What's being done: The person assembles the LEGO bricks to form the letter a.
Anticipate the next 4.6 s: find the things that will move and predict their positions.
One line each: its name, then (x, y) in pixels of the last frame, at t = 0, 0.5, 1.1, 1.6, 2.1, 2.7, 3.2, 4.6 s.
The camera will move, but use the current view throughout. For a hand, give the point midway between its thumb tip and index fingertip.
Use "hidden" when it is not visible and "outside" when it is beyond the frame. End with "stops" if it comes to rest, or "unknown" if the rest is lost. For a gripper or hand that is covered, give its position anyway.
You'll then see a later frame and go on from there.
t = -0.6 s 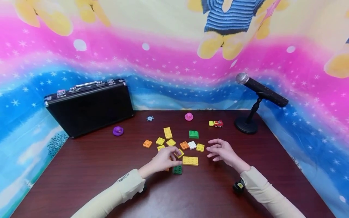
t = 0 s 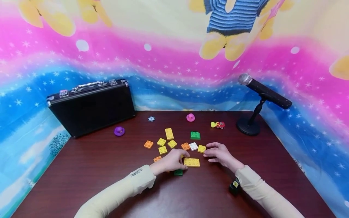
long yellow LEGO brick: (192, 162) (191, 162) (187, 163) (183, 164) stops
square yellow LEGO brick: (202, 148) (200, 148) (200, 149) (199, 150) (194, 157) (191, 163) stops
left hand: (186, 162) (184, 162) (180, 164) (177, 165) (178, 164) (178, 165) stops
right hand: (203, 148) (199, 148) (198, 150) (197, 151) (192, 157) (190, 163) (189, 164) (187, 164)

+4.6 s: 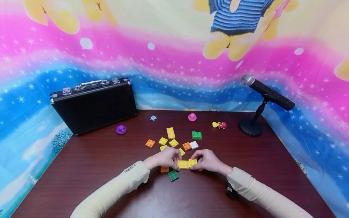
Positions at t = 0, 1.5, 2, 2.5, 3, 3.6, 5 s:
long orange LEGO brick: (165, 169) (165, 169) (165, 169) (165, 164) (165, 162) (165, 161) (164, 154)
left hand: (177, 165) (177, 165) (175, 161) (164, 168) (162, 166) (163, 165) (171, 177)

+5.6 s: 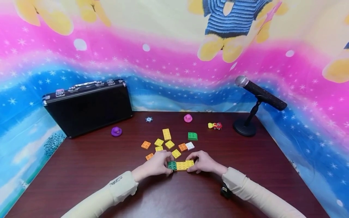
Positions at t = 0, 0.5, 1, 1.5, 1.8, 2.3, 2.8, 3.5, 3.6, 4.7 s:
white LEGO brick: (190, 146) (190, 146) (190, 146) (190, 146) (190, 146) (190, 146) (190, 146) (190, 145) (189, 146) (192, 155)
right hand: (184, 166) (183, 166) (183, 166) (184, 167) (184, 167) (184, 167) (191, 147) (187, 145) (187, 146) (189, 155)

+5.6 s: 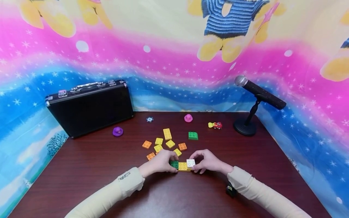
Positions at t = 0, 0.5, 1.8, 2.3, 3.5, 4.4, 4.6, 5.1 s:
left hand: (175, 166) (174, 167) (173, 167) (173, 167) (173, 167) (164, 155) (150, 144) (144, 144)

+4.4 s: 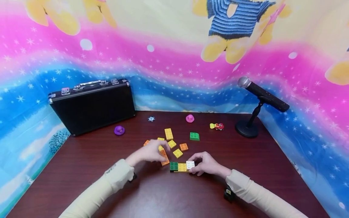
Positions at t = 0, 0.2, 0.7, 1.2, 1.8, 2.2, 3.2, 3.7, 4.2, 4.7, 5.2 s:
square orange LEGO brick: (147, 143) (147, 143) (148, 144) (148, 144) (169, 154) (174, 164) stops
left hand: (165, 155) (152, 143) (146, 143) (146, 145) (167, 155) (172, 166) (173, 166) stops

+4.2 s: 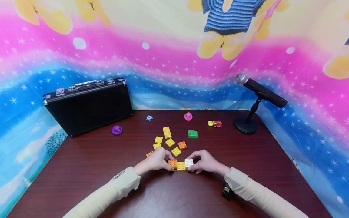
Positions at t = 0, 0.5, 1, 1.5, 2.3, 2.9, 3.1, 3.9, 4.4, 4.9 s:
square orange LEGO brick: (182, 145) (182, 145) (182, 145) (182, 145) (182, 145) (185, 144) (189, 145) (190, 163) stops
right hand: (184, 165) (184, 165) (184, 165) (184, 165) (182, 142) (183, 144) (187, 145) (188, 163) stops

